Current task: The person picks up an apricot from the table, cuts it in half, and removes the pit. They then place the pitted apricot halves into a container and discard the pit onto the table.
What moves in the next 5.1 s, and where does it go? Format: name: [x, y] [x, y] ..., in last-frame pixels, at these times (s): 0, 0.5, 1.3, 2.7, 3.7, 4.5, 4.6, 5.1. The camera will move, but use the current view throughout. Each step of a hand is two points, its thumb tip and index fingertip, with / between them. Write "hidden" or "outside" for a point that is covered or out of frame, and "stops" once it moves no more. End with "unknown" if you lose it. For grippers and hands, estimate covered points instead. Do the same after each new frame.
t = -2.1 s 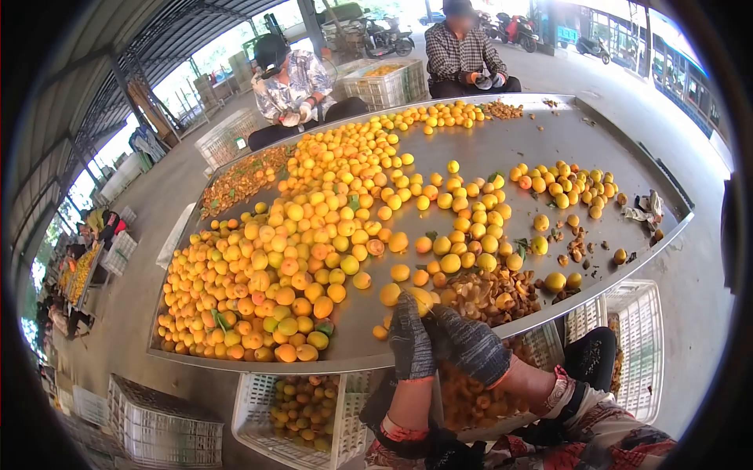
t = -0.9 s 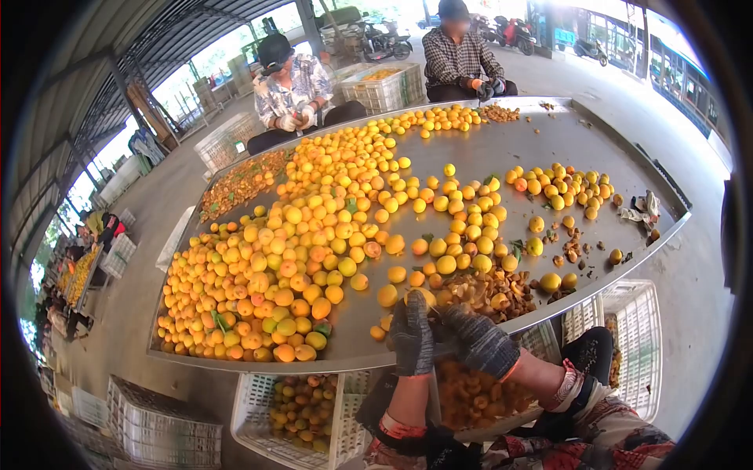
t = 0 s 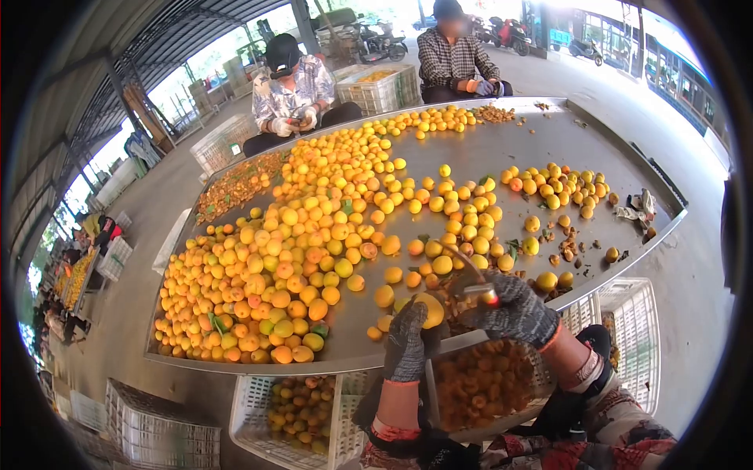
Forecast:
curved pitting knife: [476, 282] [437, 293] [447, 291] [501, 314] [484, 255] [477, 236] [459, 271] [499, 247]
yellow-orange apricot: [428, 310] [436, 313] [445, 311] [423, 304] [441, 313] stops
left hand: [414, 310]/[422, 303] [425, 303]/[438, 298] [426, 301]/[436, 298] [396, 297]/[419, 289] [417, 293]/[430, 293] [433, 303]/[422, 292] [437, 301]/[428, 293] [440, 286]/[453, 281]
right hand: [469, 318]/[463, 295] [437, 333]/[430, 288] [446, 330]/[439, 287] [493, 330]/[487, 317] [460, 262]/[452, 251] [452, 250]/[449, 240] [436, 279]/[439, 263] [477, 260]/[469, 252]

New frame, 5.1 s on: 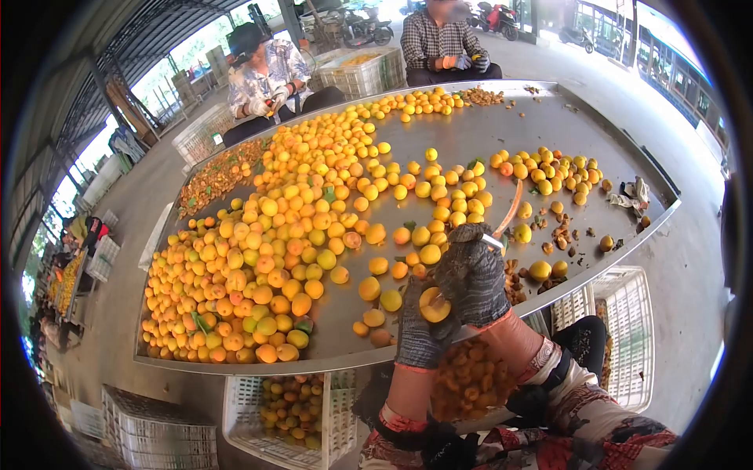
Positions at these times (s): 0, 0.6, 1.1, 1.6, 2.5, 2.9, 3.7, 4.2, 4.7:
curved pitting knife: [493, 240] [470, 249] [442, 309] [497, 268] [322, 282] [355, 299] [404, 295] [404, 309] [407, 307]
yellow-orange apricot: [434, 304] [419, 303] [417, 300] hidden hidden hidden hidden hidden hidden
yellow-orange apricot: [314, 289] [314, 289] [314, 289] [314, 289] [335, 303] [346, 312] [381, 296] [389, 304] [392, 305]
left hand: [428, 280]/[441, 274] [399, 290]/[404, 289] [393, 290]/[410, 288] [474, 330]/[474, 325] [295, 329]/[310, 319] [321, 316]/[334, 302] [352, 297]/[378, 280] [362, 291]/[388, 289] [363, 295]/[381, 289]
right hand: [468, 254]/[460, 245] [438, 273]/[434, 242] [436, 328]/[434, 299] [487, 278]/[483, 264] [316, 299]/[313, 279] [356, 327]/[342, 293] [424, 319]/[415, 298] [418, 332]/[407, 314] [426, 343]/[412, 321]

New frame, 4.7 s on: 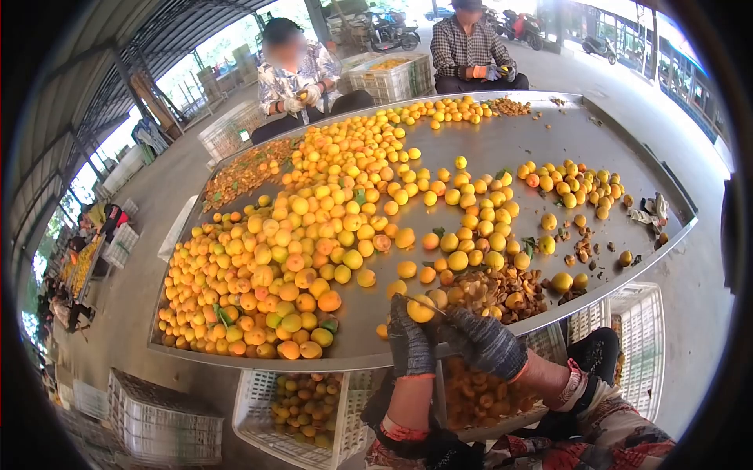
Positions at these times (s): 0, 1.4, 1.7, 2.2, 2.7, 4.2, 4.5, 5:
curved pitting knife: [438, 310] [450, 302] [450, 299] [445, 301] [479, 296] [548, 255] [553, 244] [516, 259]
yellow-orange apricot: [420, 308] [436, 295] [433, 294] [441, 302] [462, 313] [459, 303] [463, 310] [467, 319]
left hand: [394, 297]/[411, 292] [426, 301]/[425, 294] [426, 298]/[429, 291] [442, 301]/[438, 296] [450, 311]/[453, 301] [460, 303]/[457, 289] [463, 314]/[449, 293] [462, 319]/[446, 296]
right hand: [453, 346]/[442, 324] [460, 338]/[452, 306] [461, 338]/[451, 306] [464, 332]/[449, 317] [480, 335]/[471, 296] [528, 271]/[517, 266] [511, 253]/[513, 241] [487, 268]/[487, 249]

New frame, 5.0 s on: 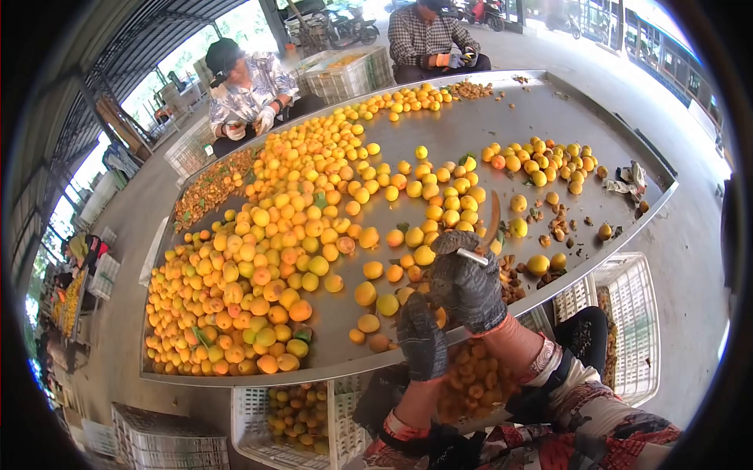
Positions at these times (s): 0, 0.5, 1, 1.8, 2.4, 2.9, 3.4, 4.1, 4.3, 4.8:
curved pitting knife: [478, 253] [468, 248] [432, 308] [400, 229] [383, 275] [426, 275] [397, 302] [413, 299] [416, 295] [414, 291]
red-blushed apricot: [394, 237] [394, 237] [394, 237] [390, 239] [354, 294] [354, 308] [375, 297] [396, 306] [400, 304] [399, 296]
left hand: [433, 316]/[414, 295] [427, 297]/[410, 293] [434, 300]/[431, 295] [428, 321]/[432, 313] [353, 307]/[353, 291] [345, 315]/[354, 291] [373, 306]/[378, 285] [399, 311]/[393, 296] [400, 308]/[397, 295] [393, 298]/[397, 286]
right hand: [445, 266]/[445, 245] [469, 228]/[461, 221] [442, 327]/[431, 305] [401, 248]/[399, 234] [370, 299]/[366, 279] [437, 307]/[423, 284] [405, 332]/[400, 307] [432, 324]/[412, 299] [433, 330]/[411, 306] [432, 323]/[414, 293]

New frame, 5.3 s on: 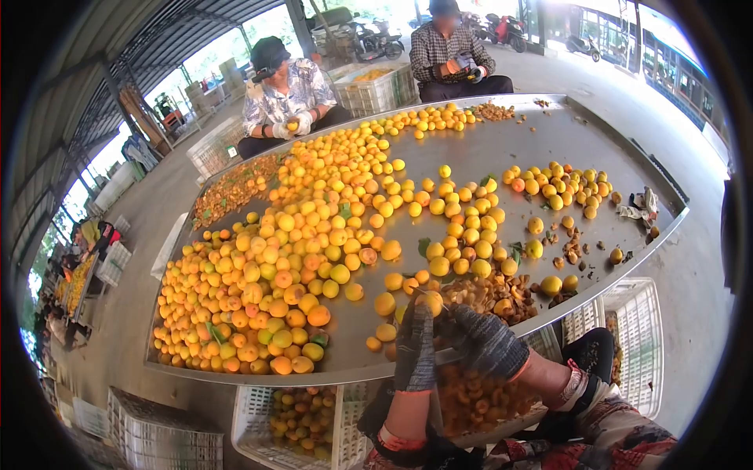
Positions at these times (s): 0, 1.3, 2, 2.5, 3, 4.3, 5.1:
curved pitting knife: [445, 308] [447, 298] [497, 288] [461, 319] [507, 283] [484, 289] [527, 256]
red-blushed apricot: [429, 303] [441, 318] [428, 316] [439, 320] [484, 307] [454, 309] [447, 320]
left hand: [419, 307]/[428, 301] [430, 314]/[433, 306] [412, 304]/[429, 302] [423, 313]/[431, 307] [474, 354]/[481, 331] [465, 322]/[445, 293] [439, 313]/[438, 307]
right hand: [453, 340]/[441, 317] [445, 341]/[436, 302] [492, 312]/[475, 298] [455, 347]/[447, 318] [492, 304]/[481, 287] [475, 309]/[465, 300] [505, 257]/[493, 245]

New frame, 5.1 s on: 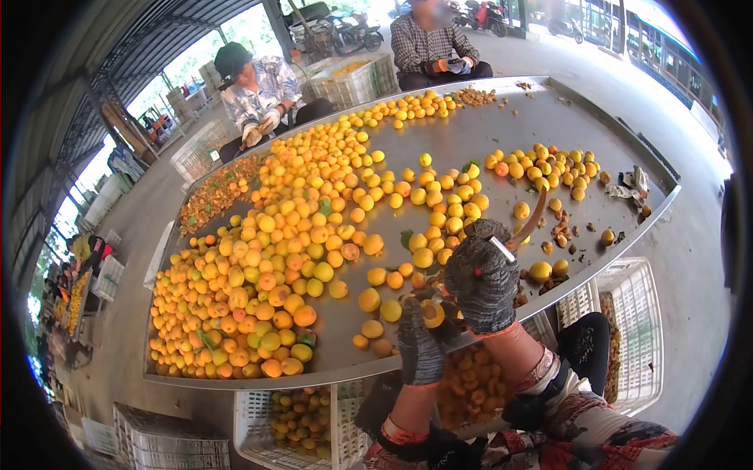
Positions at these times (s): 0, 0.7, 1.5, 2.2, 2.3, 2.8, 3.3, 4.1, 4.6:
curved pitting knife: [508, 246] [459, 239] [472, 273] [430, 313] [433, 314] [464, 303] [391, 261] [395, 283] [408, 304]
left hand: [422, 308]/[422, 301] [429, 317]/[419, 298] [443, 302]/[425, 293] [409, 298]/[420, 292] [410, 299]/[421, 293] [436, 314]/[431, 300] [421, 326]/[422, 318] [339, 321]/[353, 300] [354, 326]/[364, 291]
right hand: [484, 248]/[471, 236] [433, 261]/[427, 245] [439, 288]/[435, 274] [435, 329]/[423, 304] [437, 329]/[428, 304] [452, 328]/[447, 302] [397, 279]/[390, 262] [398, 307]/[389, 286] [425, 336]/[414, 310]

